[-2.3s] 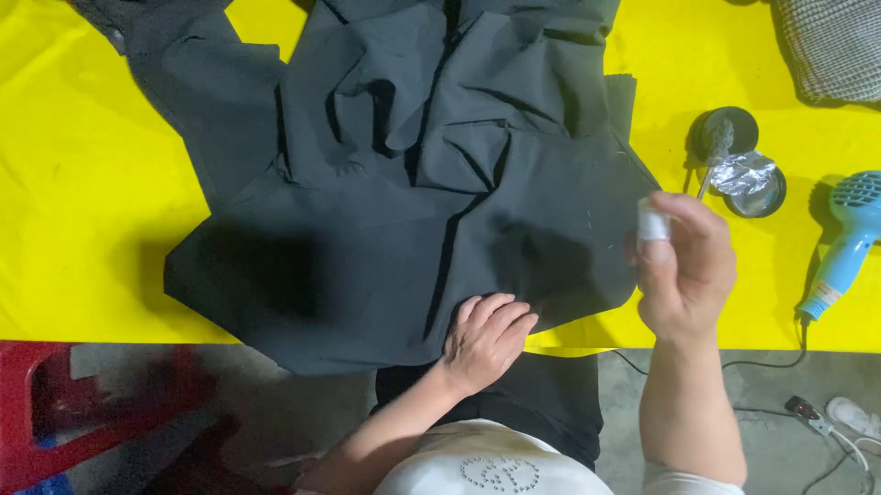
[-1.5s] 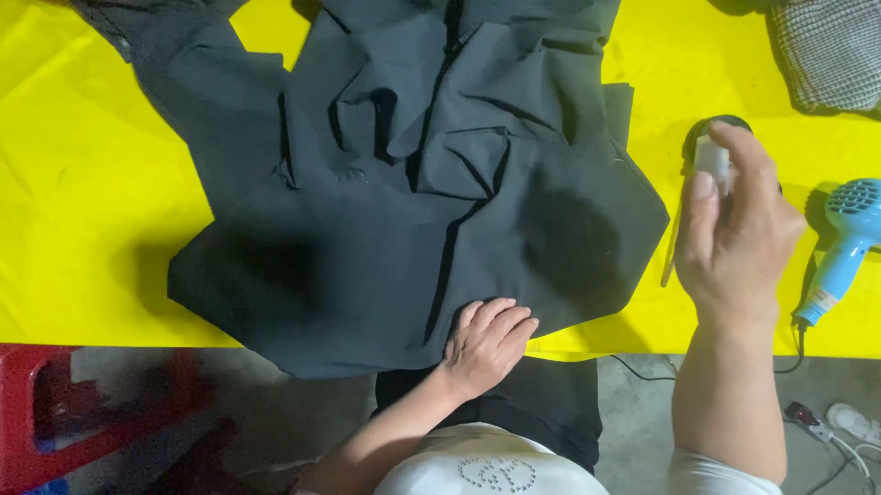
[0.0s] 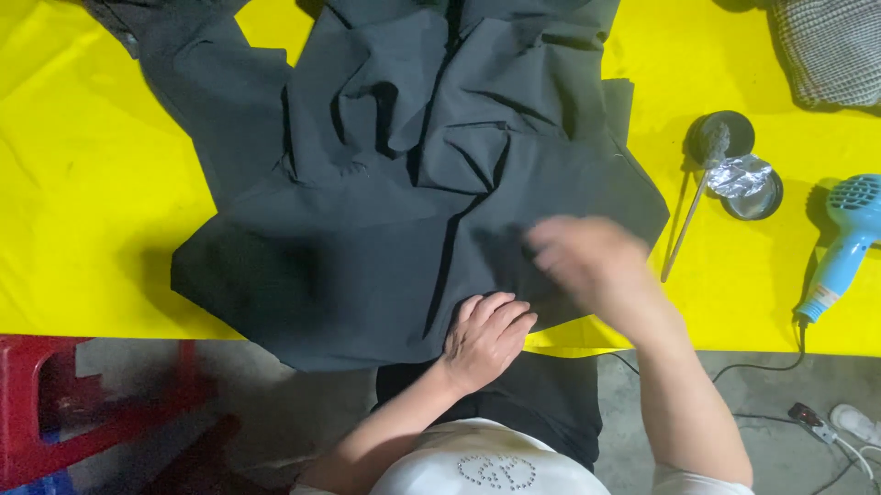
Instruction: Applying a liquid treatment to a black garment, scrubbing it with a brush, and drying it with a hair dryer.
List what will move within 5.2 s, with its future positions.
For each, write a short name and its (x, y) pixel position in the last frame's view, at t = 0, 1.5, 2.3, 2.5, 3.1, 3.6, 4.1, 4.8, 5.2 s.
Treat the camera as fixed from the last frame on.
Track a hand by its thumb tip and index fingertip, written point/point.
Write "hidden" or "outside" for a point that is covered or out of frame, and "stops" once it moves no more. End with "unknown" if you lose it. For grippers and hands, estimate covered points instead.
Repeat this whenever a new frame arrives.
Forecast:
small clear spray bottle: hidden (737, 239) (796, 238) stops
wooden-handled brush: (694, 203) (694, 203) (694, 203) (694, 203) (744, 182) (757, 179) (739, 182) (614, 226) (597, 215)
right hand: (541, 257)/(536, 237) (722, 233)/(760, 210) (792, 245)/outside (693, 231)/(733, 219) (720, 215)/(730, 195) (739, 215)/(748, 194) (725, 211)/(732, 190) (643, 288)/(626, 260) (618, 258)/(602, 240)

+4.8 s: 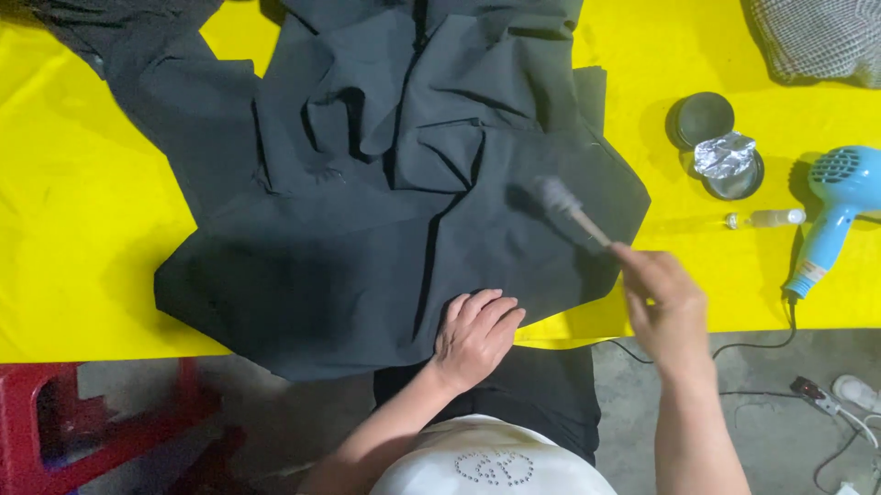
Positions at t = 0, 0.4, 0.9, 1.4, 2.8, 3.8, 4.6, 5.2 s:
small clear spray bottle: (775, 217) (775, 217) (775, 217) (775, 217) (775, 217) (775, 217) (725, 208) (615, 243)
wooden-handled brush: (581, 219) (565, 206) (582, 240) (648, 239) (553, 273) (685, 229) (696, 234) (696, 234)
left hand: (520, 326)/(525, 314) (522, 326)/(527, 316) (450, 269)/(439, 241) (448, 265)/(441, 247) (450, 265)/(445, 248) stops
right hand: (628, 277)/(609, 250) (602, 248)/(584, 231) (624, 279)/(608, 265) (676, 282)/(674, 266) (594, 309)/(582, 289) (680, 274)/(685, 246) (691, 218)/(760, 168) (626, 257)/(613, 186)

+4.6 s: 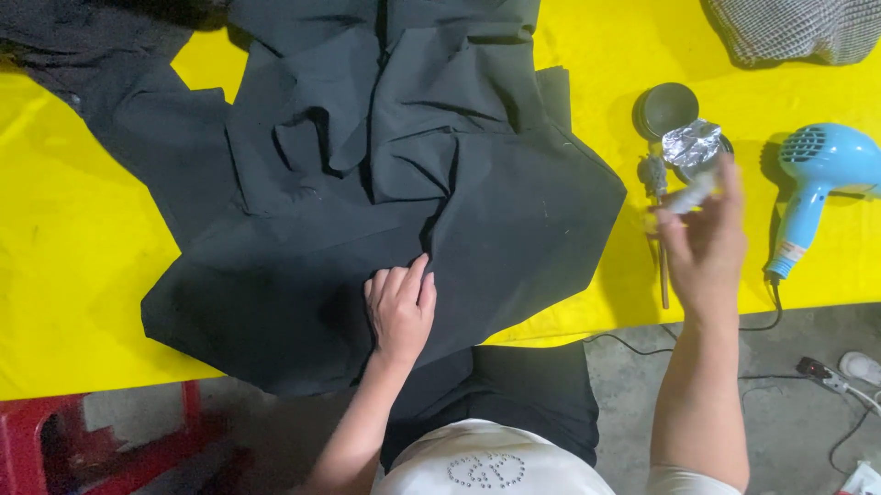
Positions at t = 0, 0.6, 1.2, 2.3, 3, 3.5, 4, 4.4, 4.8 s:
small clear spray bottle: (688, 197) (579, 241) (604, 202) (535, 234) (723, 195) stops
blue hair dryer: (819, 172) (819, 172) (819, 172) (819, 172) (819, 172) (826, 169) (813, 224) (611, 214) (634, 256)
right hand: (658, 210)/(716, 156) (592, 253)/(574, 185) (592, 214)/(626, 162) (537, 258)/(526, 207) (696, 193)/(732, 182) (784, 210)/(819, 221) (838, 320)/(822, 324) (611, 277)/(620, 251) (651, 313)/(636, 303)

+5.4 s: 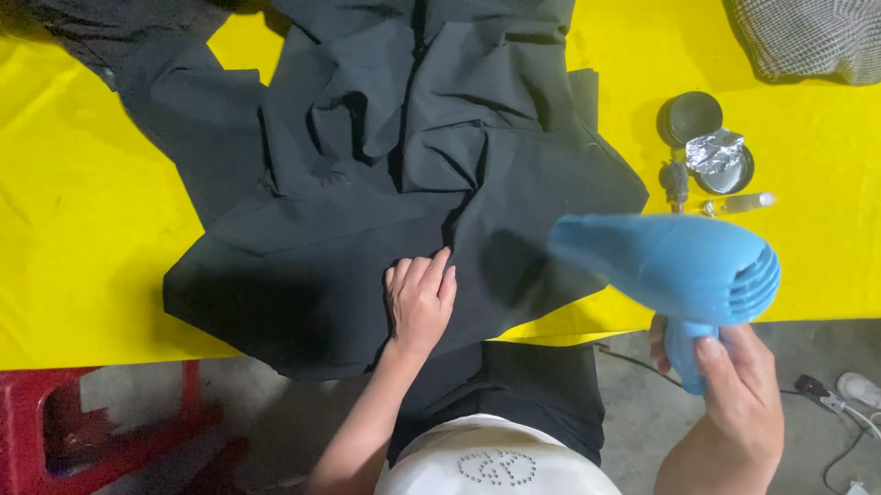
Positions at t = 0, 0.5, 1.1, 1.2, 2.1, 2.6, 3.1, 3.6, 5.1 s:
blue hair dryer: (681, 271) (837, 321) (840, 196) (841, 197) (809, 254) stops
left hand: (453, 269)/(448, 251) (451, 267)/(448, 251) (454, 267)/(449, 251) (454, 267)/(449, 253) (468, 282)/(475, 277) (434, 174)/(407, 132) (420, 73)/(416, 72) (434, 82)/(421, 58) unknown
right hand: (695, 338)/(666, 311) (860, 299)/(869, 271) (808, 225)/(840, 236) (806, 225)/(836, 236) (500, 298)/(511, 267) (614, 245)/(643, 227) (623, 244)/(646, 211) (602, 247)/(618, 224) (598, 226)/(620, 178)

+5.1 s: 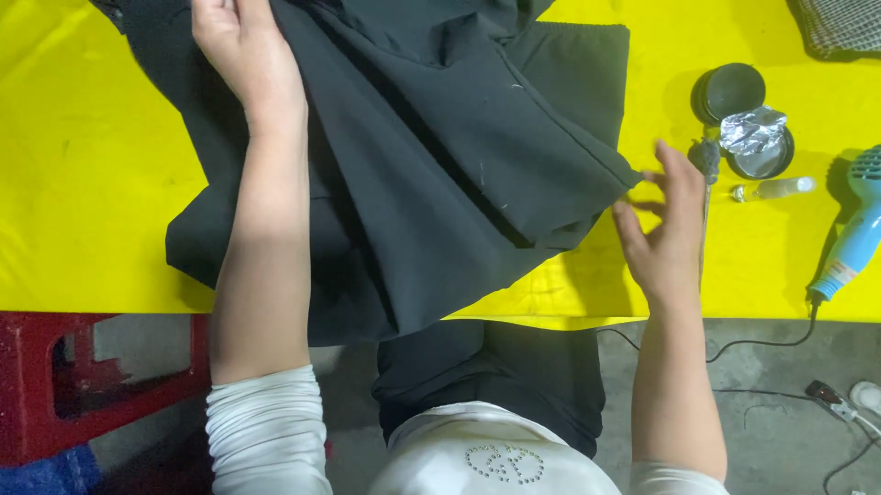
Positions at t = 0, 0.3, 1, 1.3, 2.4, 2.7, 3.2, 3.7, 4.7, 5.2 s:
black garment: (406, 151) (401, 150) (402, 152) (412, 180) (392, 150) (372, 165) (365, 172) (366, 174) (362, 159) (370, 160)
right hand: (612, 204)/(640, 153) (541, 261)/(559, 258) (592, 165)/(591, 152) (516, 222)/(510, 191) (580, 207)/(564, 154) (542, 241)/(515, 227) (547, 200)/(518, 191) (466, 136)/(488, 107) (678, 108)/(682, 81) (580, 127)/(571, 120)

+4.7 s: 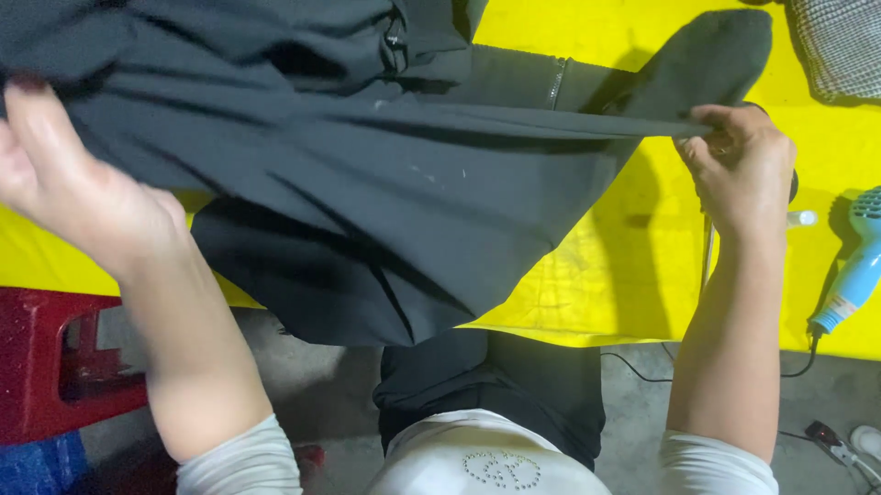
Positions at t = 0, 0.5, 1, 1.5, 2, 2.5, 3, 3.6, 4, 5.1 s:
black garment: (392, 165) (400, 166) (408, 148) (451, 173) (454, 172) (445, 153) (427, 160) (418, 153) (397, 139) (393, 153)
left hand: (34, 82)/(15, 58) outside/(228, 23) (664, 22)/outside (497, 105)/(485, 30) (477, 76)/(471, 83) outside (378, 92)/(319, 29) (343, 127)/(327, 118) (286, 90)/(259, 29) (454, 278)/(473, 260)
right hand: (691, 138)/(695, 113) (597, 149)/(589, 142) (550, 169)/(529, 166) (675, 157)/(642, 150) (684, 128)/(653, 139) (607, 194)/(591, 230) (631, 208)/(656, 165) (655, 121)/(659, 118) (592, 238)/(590, 189) (696, 91)/(693, 37)

